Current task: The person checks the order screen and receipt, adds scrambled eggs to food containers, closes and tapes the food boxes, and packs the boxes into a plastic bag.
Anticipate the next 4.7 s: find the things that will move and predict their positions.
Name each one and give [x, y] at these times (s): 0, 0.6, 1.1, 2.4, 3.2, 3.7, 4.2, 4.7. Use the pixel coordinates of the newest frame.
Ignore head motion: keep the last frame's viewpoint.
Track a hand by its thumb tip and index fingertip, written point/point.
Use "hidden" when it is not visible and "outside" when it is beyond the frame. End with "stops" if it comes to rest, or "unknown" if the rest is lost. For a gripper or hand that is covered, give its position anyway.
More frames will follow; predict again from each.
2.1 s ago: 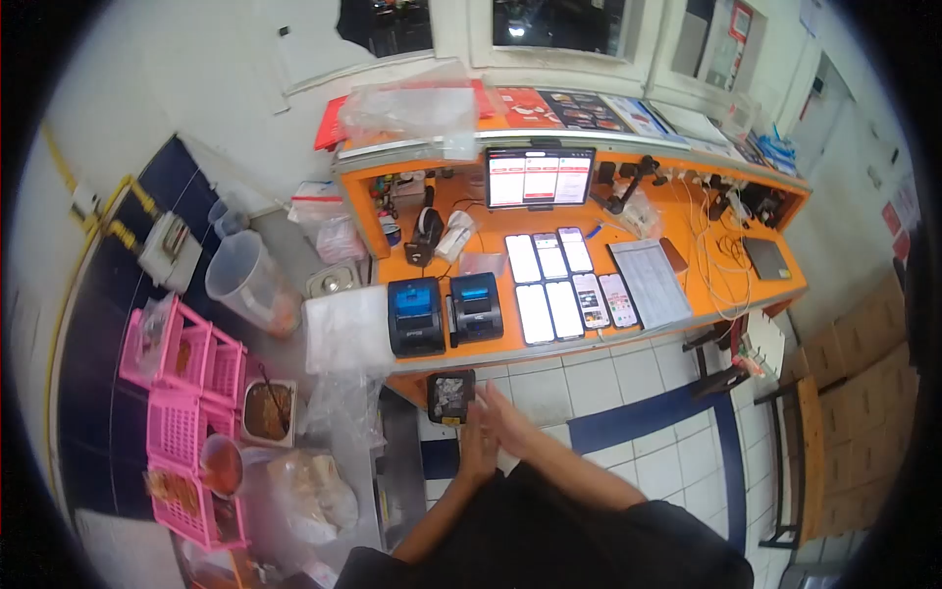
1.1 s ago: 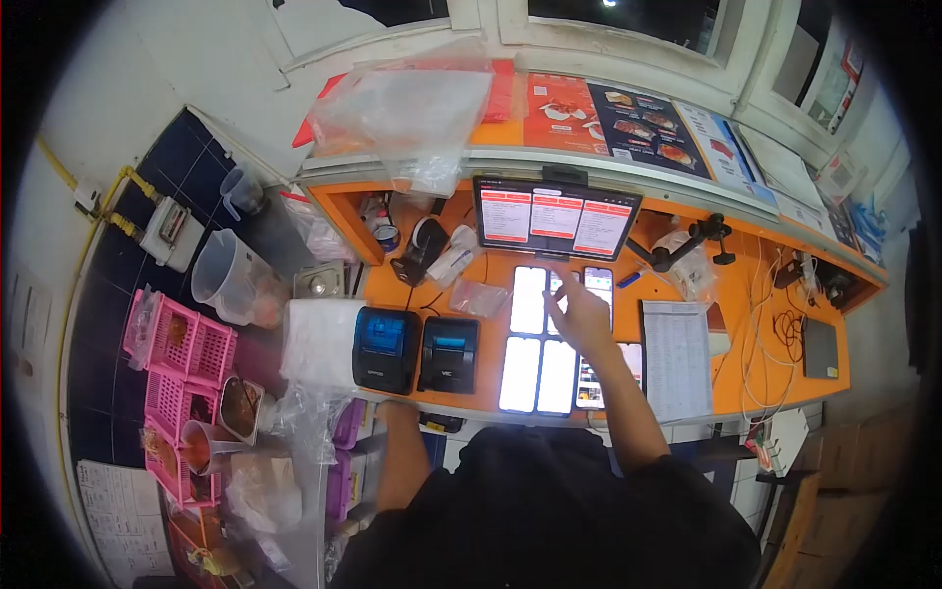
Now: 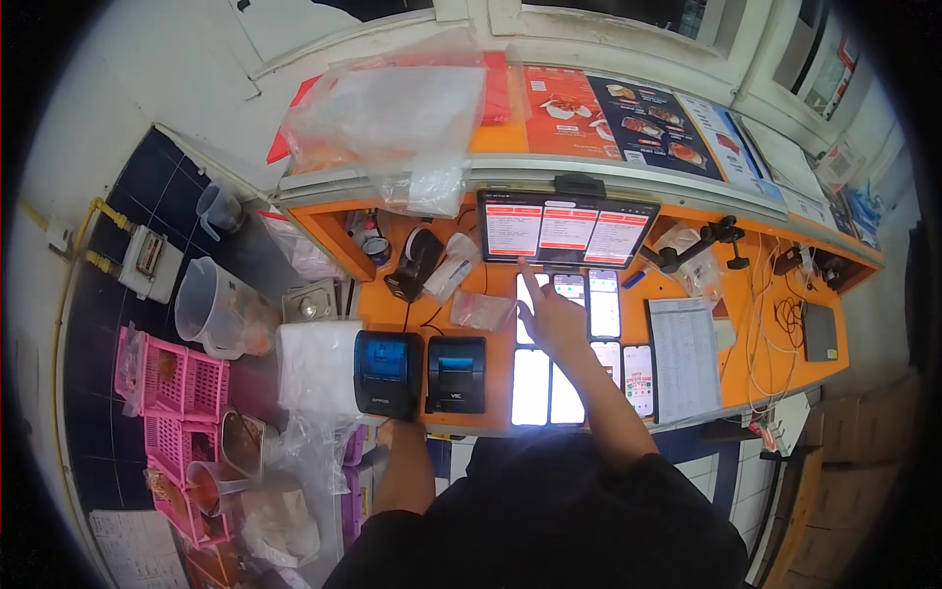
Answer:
left hand: [375, 393]/[393, 381] [373, 392]/[392, 379] [371, 389]/[391, 375] [370, 393]/[391, 376] [427, 472]/[453, 473] outside outside unknown
right hand: [523, 306]/[525, 258] [518, 301]/[519, 254] [514, 297]/[521, 247] [514, 304]/[520, 255] [484, 539]/[458, 509] outside outside unknown

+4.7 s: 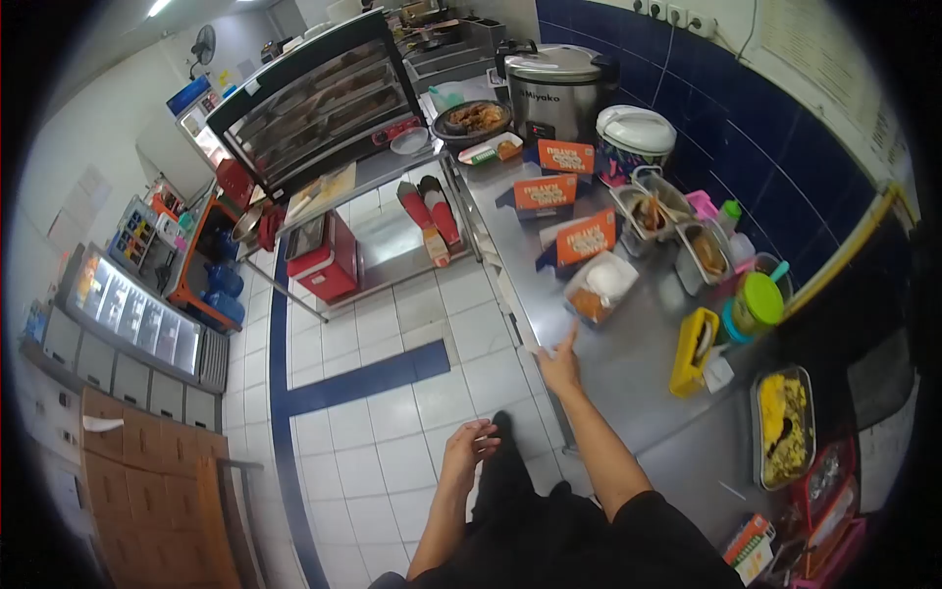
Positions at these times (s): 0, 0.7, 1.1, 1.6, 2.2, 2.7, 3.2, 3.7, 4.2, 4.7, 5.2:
open food box with rice and a round fried patty: [596, 280] [617, 355] [654, 434] [695, 505] [701, 513] stops
open food box with rice and sliced fried chicken: [543, 197] [575, 247] [594, 323] [661, 433] [681, 446] stops
white paper receipt: hidden [648, 519] [648, 519] [648, 519] [730, 529] [732, 545] [722, 545] outside outside [673, 506] [689, 494]
left hand: [477, 425]/[488, 423] [544, 259]/[550, 256] [621, 348]/[620, 347] [692, 464]/[693, 460] [734, 514]/[722, 521] [742, 534]/[738, 535] [732, 534]/[729, 534] outside [715, 579]/[713, 577] [676, 490]/[674, 492] [698, 480]/[698, 480]
right hand: [540, 350]/[577, 321] [638, 386]/[648, 380] [659, 474]/[671, 467] [720, 518]/[721, 526] [739, 534]/[736, 535] [732, 554]/[750, 541] [731, 577]/[742, 565] outside [783, 506]/[781, 502] [794, 524]/[795, 512] [745, 551]/[743, 547]

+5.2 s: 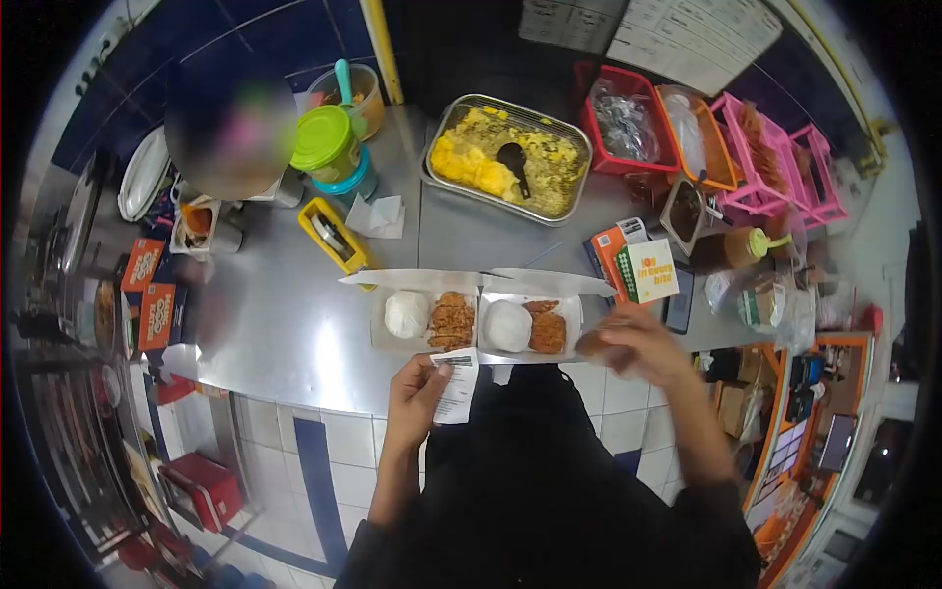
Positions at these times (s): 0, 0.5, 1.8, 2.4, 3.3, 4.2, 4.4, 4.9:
white paper receipt: [456, 384] [420, 395] [752, 358] [732, 316] hidden hidden [739, 371] [735, 398]
clear plastic bag with packed order: [765, 305] [765, 305] [761, 302] [755, 303] [817, 388] [875, 438] hidden hidden
small brown sauce sachet: [592, 345] [458, 328] hidden hidden hidden hidden hidden hidden
left hand: [446, 366]/[449, 361] [408, 378]/[412, 375] [755, 347]/[752, 347] [737, 322]/[732, 319] [814, 363]/[812, 355] [801, 352]/[796, 345] [743, 375]/[737, 369] [736, 395]/[728, 393]
right hand: [606, 332]/[601, 322] [474, 316]/[466, 309] [801, 303]/[808, 293] [799, 314]/[799, 309] [847, 419]/[845, 412] [887, 448]/[885, 447] [868, 439]/[869, 442] [830, 383]/[834, 380]

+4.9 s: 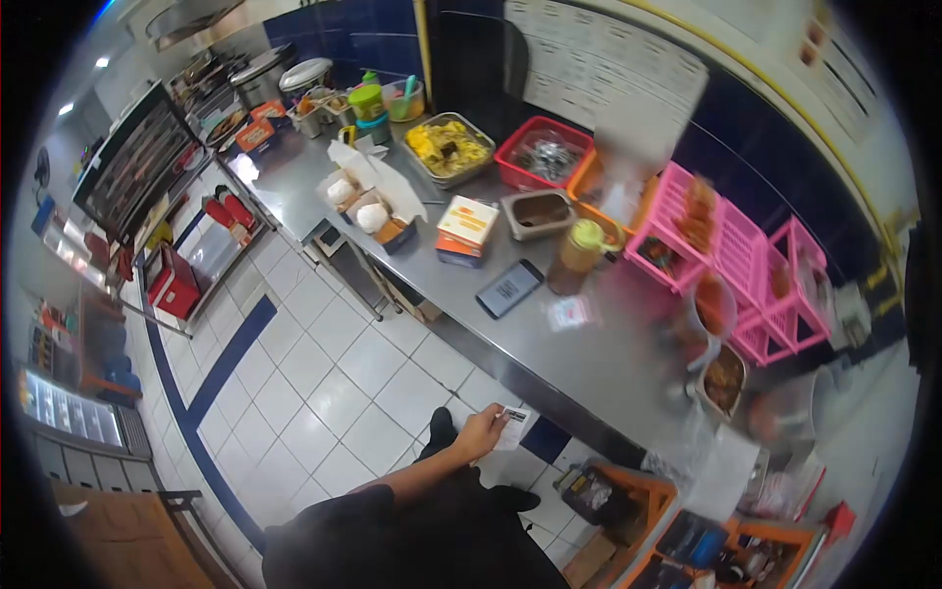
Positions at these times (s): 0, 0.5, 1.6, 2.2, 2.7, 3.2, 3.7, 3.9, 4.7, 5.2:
white paper receipt: [512, 426] [395, 266] [370, 140] [355, 136] [357, 142] [315, 146] [297, 148] [289, 153] [293, 146] [307, 141]
small clear packet of green garnish: hidden hidden hidden hidden hidden [574, 156] [425, 220] [387, 202] [353, 185] [353, 185]
small clear packet of green garnish: hidden hidden hidden hidden hidden [579, 162] [426, 224] [390, 204] [376, 191] [376, 191]
left hand: [508, 412]/[504, 411] [385, 257]/[390, 262] [360, 143]/[372, 133] [349, 136]/[352, 129] [353, 140]/[355, 135] [308, 145]/[310, 138] [291, 148]/[299, 140] [283, 153]/[291, 143] [288, 144]/[293, 139] [302, 139]/[306, 135]
right hand: [713, 562]/[725, 564] [415, 281]/[428, 270] [444, 128]/[453, 126] [547, 151]/[555, 148] [550, 131]/[557, 131] [535, 126]/[547, 130] [376, 165]/[389, 169] [338, 148]/[353, 139] [433, 157]/[451, 147] [450, 140]/[458, 137]

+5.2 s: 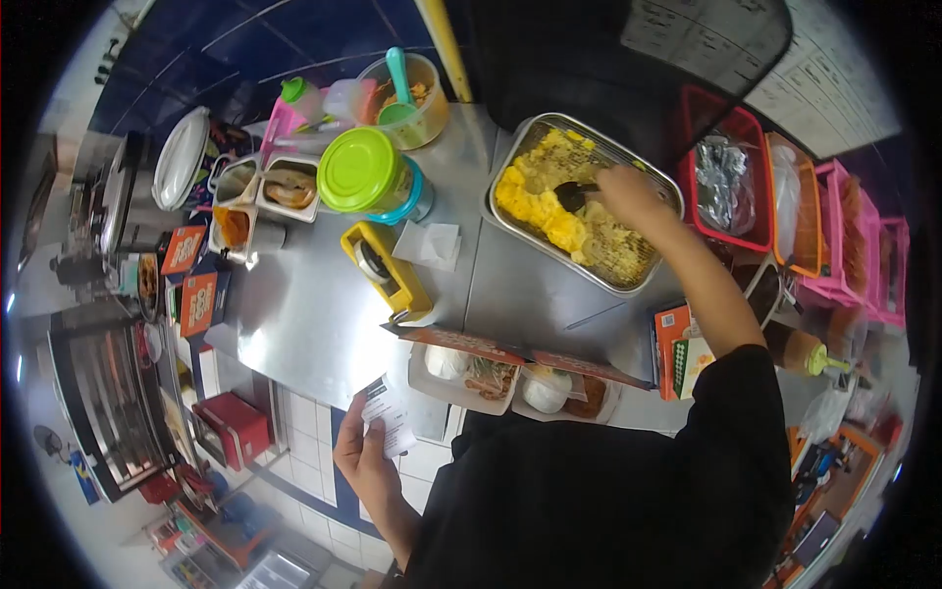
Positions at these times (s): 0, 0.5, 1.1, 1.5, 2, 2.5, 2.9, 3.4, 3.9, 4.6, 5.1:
white paper receipt: [387, 415] [381, 424] [382, 446] [385, 446] [406, 437] [410, 451] [407, 449] [443, 427] [406, 428] [409, 424] [398, 416]
black serving scoop: [571, 196] [530, 161] [553, 170] [623, 236] [662, 256] [619, 279] [650, 298] [598, 415] [674, 351] [607, 282] [599, 278]
left hand: [379, 423]/[362, 394] [370, 431]/[354, 405] [371, 449]/[355, 425] [375, 452]/[361, 425] [392, 440]/[381, 408] [397, 453]/[387, 423] [394, 452]/[386, 421] [431, 430]/[432, 398] [390, 428]/[382, 395] [395, 425]/[384, 396] [388, 418]/[378, 388]
right hand: [599, 195]/[600, 176] [572, 174]/[558, 163] [591, 187]/[587, 183] [625, 246]/[635, 247] [667, 286]/[672, 289] [626, 302]/[634, 304] [666, 314]/[671, 317] [585, 443]/[593, 440] [686, 388]/[688, 388] [611, 295]/[615, 296] [606, 298]/[611, 302]

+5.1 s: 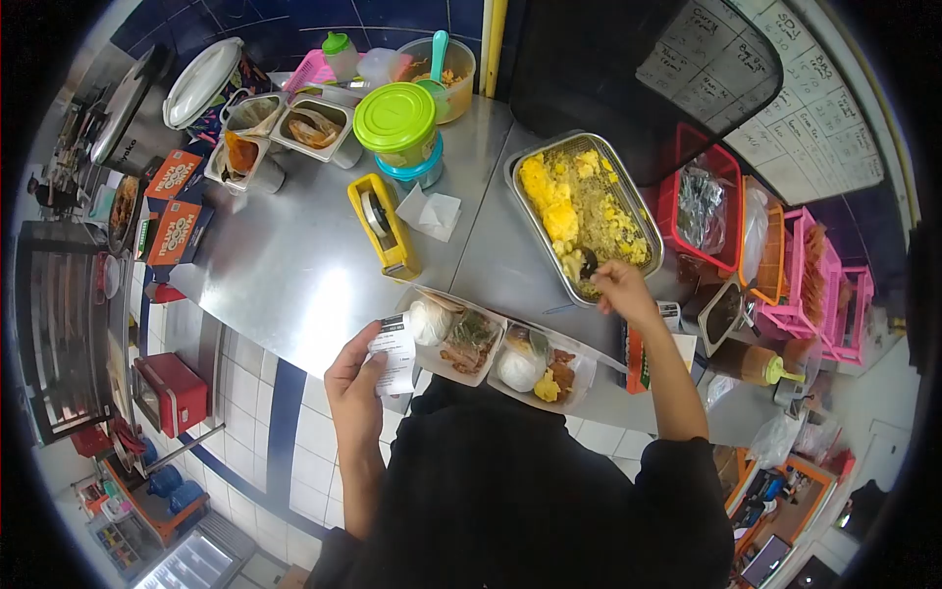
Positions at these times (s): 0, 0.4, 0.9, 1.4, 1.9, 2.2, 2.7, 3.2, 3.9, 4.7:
white paper receipt: [391, 355] [392, 353] [403, 350] [407, 353] [407, 349] [420, 346] [386, 355] [362, 383] [371, 364] [390, 360]
black serving scoop: [587, 264] [589, 272] [580, 267] [579, 275] [586, 255] [574, 285] [617, 300] [456, 343] [560, 247] [563, 293]
left hand: [380, 355]/[375, 322] [381, 355]/[377, 322] [390, 352]/[386, 320] [394, 355]/[392, 322] [396, 352]/[394, 321] [407, 349]/[406, 317] [374, 357]/[371, 325] [352, 386]/[349, 358] [358, 367]/[353, 337] [379, 365]/[374, 334]
right hand: [593, 281]/[597, 285] [601, 279]/[604, 281] [596, 287]/[598, 280] [594, 279]/[595, 281] [599, 281]/[598, 273] [589, 306]/[590, 298] [628, 324]/[630, 319] [472, 380]/[472, 369] [582, 280]/[583, 269] [597, 318]/[591, 311]

